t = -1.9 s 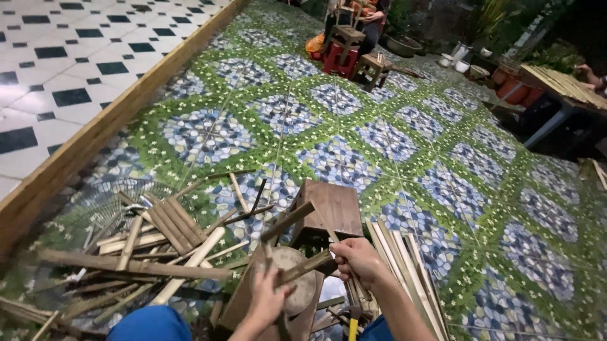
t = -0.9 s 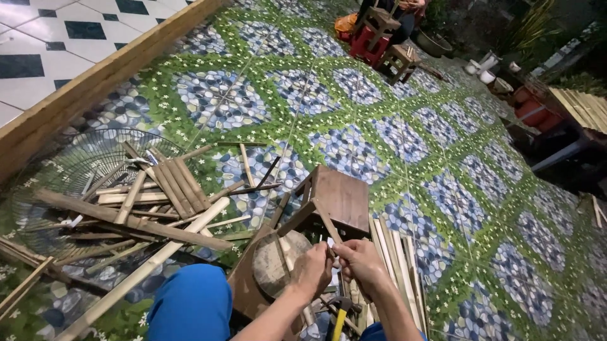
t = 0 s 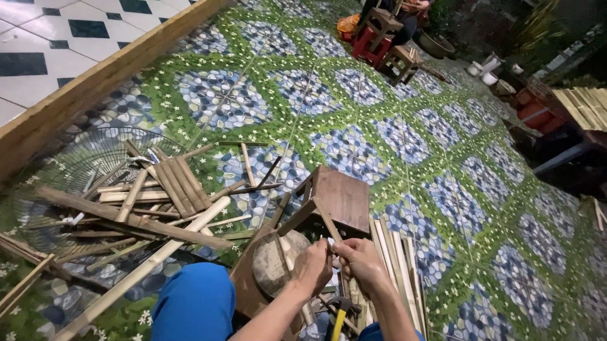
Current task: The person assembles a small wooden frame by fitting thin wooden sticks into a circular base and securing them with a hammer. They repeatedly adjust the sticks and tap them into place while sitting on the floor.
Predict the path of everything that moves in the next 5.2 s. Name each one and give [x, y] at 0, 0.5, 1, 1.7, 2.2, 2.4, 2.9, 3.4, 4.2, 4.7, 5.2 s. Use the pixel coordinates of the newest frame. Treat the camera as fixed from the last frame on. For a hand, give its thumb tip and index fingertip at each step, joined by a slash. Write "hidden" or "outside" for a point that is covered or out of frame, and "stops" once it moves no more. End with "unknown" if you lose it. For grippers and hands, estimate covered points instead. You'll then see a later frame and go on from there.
rectangular bamboo frame: [303, 238] [308, 243] [311, 241] [312, 241] [309, 239] [313, 239] [310, 240] [318, 242] [313, 247] stops
yellow-handled hammer: [339, 321] [339, 321] [339, 321] [339, 321] [339, 321] [339, 321] [339, 321] [339, 321] [339, 321] [339, 321] [360, 285]
left hand: [329, 254]/[327, 254] [325, 293]/[326, 290] [352, 307]/[354, 307] [339, 275]/[329, 247] [333, 253]/[335, 258] [337, 256]/[336, 255] [336, 250]/[335, 250] [324, 259]/[319, 251] [314, 263]/[299, 254] unknown
right hand: [334, 245]/[331, 252] [340, 246]/[336, 251] [352, 246]/[350, 251] [347, 244]/[341, 252] [343, 241]/[337, 251] [344, 243]/[338, 252] [341, 242]/[334, 250] [333, 244]/[330, 251] unknown

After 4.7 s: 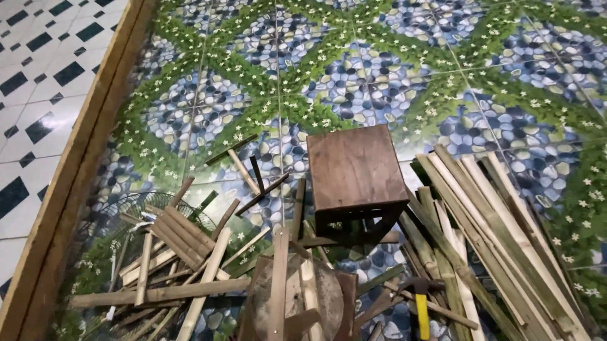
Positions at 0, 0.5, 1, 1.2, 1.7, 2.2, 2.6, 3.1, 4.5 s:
rectangular bamboo frame: [286, 311] [291, 306] [287, 313] [280, 303] [258, 334] [268, 331] [268, 328] outside [272, 289]
yellow-handled hammer: [422, 313] [426, 272] [379, 324] [374, 327] [385, 288] [368, 322] [349, 340] [359, 324] [355, 325]

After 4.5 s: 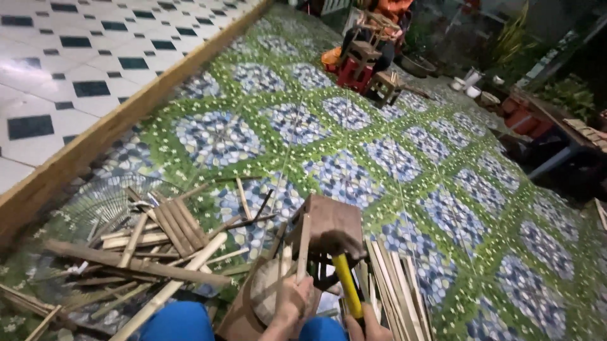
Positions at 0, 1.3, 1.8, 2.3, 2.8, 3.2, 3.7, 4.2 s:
rectangular bamboo frame: [299, 260] [303, 225] [315, 228] [323, 232] [301, 245] [324, 245] [302, 268] [302, 277]
yellow-handled hammer: [347, 282] hidden hidden hidden hidden [336, 328] stops
left hand: [310, 277]/[306, 291] [277, 250]/[268, 241] [273, 244]/[273, 242] [273, 248]/[272, 239] [267, 253]/[268, 242] [313, 276]/[309, 267] [270, 261]/[273, 254] [269, 262]/[275, 264]

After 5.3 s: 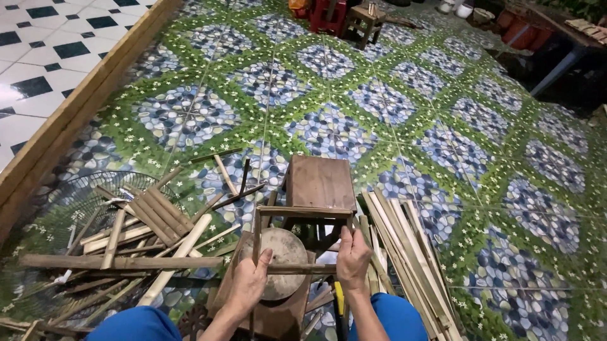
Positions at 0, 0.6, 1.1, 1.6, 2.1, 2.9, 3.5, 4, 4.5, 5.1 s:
rectangular bamboo frame: [302, 248] [330, 184] [290, 224] [286, 233] [286, 226] [283, 229] [300, 200] [321, 184] [320, 179] [320, 179]
left hand: [270, 249]/[260, 275] [251, 208]/[236, 192] [267, 184]/[257, 203] [270, 194]/[267, 201] [259, 199]/[272, 197] [261, 200]/[265, 190] [228, 189]/[216, 187] [222, 204]/[213, 199] [234, 231]/[227, 224] [181, 207]/[159, 192]
right hand: [346, 230]/[345, 246] [361, 201]/[361, 195] [345, 206]/[331, 212] [334, 206]/[328, 211] [341, 205]/[335, 208] [337, 202]/[325, 210] [327, 217]/[326, 212] [349, 199]/[353, 202] [328, 284]/[328, 289] [323, 262]/[327, 268]

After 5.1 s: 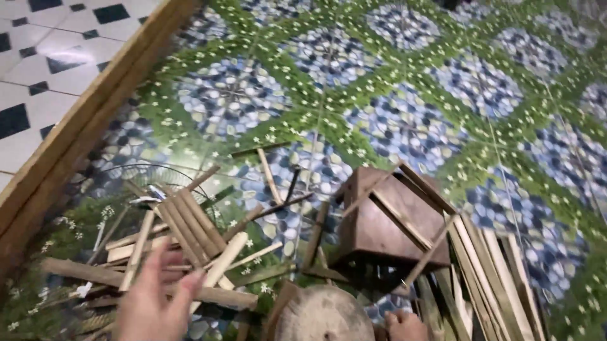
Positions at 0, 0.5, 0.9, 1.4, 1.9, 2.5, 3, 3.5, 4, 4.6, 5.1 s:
pale bamboo slat: [268, 176] [268, 176] [268, 121] [301, 194] outside outside outside outside [366, 336] outside outside
brown bamboo slat: [292, 185] [294, 175] [293, 207] outside outside outside outside outside [277, 340] outside outside
thin greenish bamboo stick: [260, 149] [260, 149] [270, 76] [317, 80] [441, 322] outside outside [532, 338] outside [443, 337] outside
thin dark bamboo stick: [285, 205] [282, 197] [251, 163] outside outside outside outside outside outside outside outside
right hand: [387, 314]/[392, 322] [280, 176]/[287, 178] [277, 150]/[278, 158] outside outside outside outside outside outside outside outside

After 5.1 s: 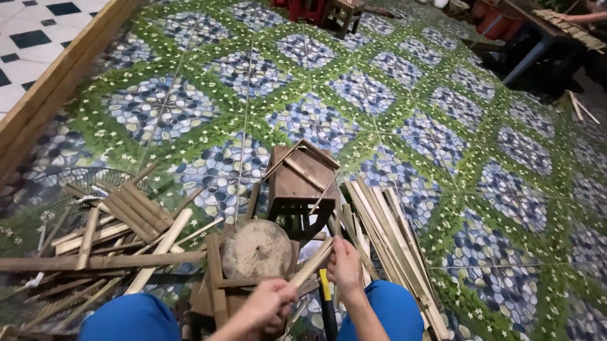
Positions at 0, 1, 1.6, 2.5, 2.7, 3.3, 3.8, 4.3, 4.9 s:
pale bamboo slat: [310, 266] [204, 281] [225, 258] [211, 256] [216, 246] [210, 242] [241, 252] [227, 256] [207, 268]
brown bamboo slat: [216, 279] [216, 279] [205, 288] [210, 245] [205, 236] [189, 237] [231, 243] [231, 250] [216, 271]
thin greenish bamboo stick: [337, 232] [247, 257] [241, 265] [240, 273] [239, 276] hidden hidden hidden hidden
thin dark bamboo stick: [247, 282] [247, 282] [251, 285] [242, 261] [254, 265] [319, 258] [335, 302] hidden hidden
left hand: [294, 289]/[295, 299] [207, 298]/[211, 290] [235, 282]/[231, 279] [222, 276]/[221, 269] [223, 276]/[225, 266] [220, 256]/[216, 254] [237, 255]/[245, 256] [241, 262]/[241, 259] [221, 280]/[217, 275]
right hand: [337, 237]/[331, 250] [260, 271]/[256, 268] [252, 280]/[256, 272] [248, 282]/[250, 288] [248, 276]/[253, 285] [309, 251]/[305, 254] [338, 303]/[341, 308] [270, 271]/[265, 262] [263, 270]/[259, 272]

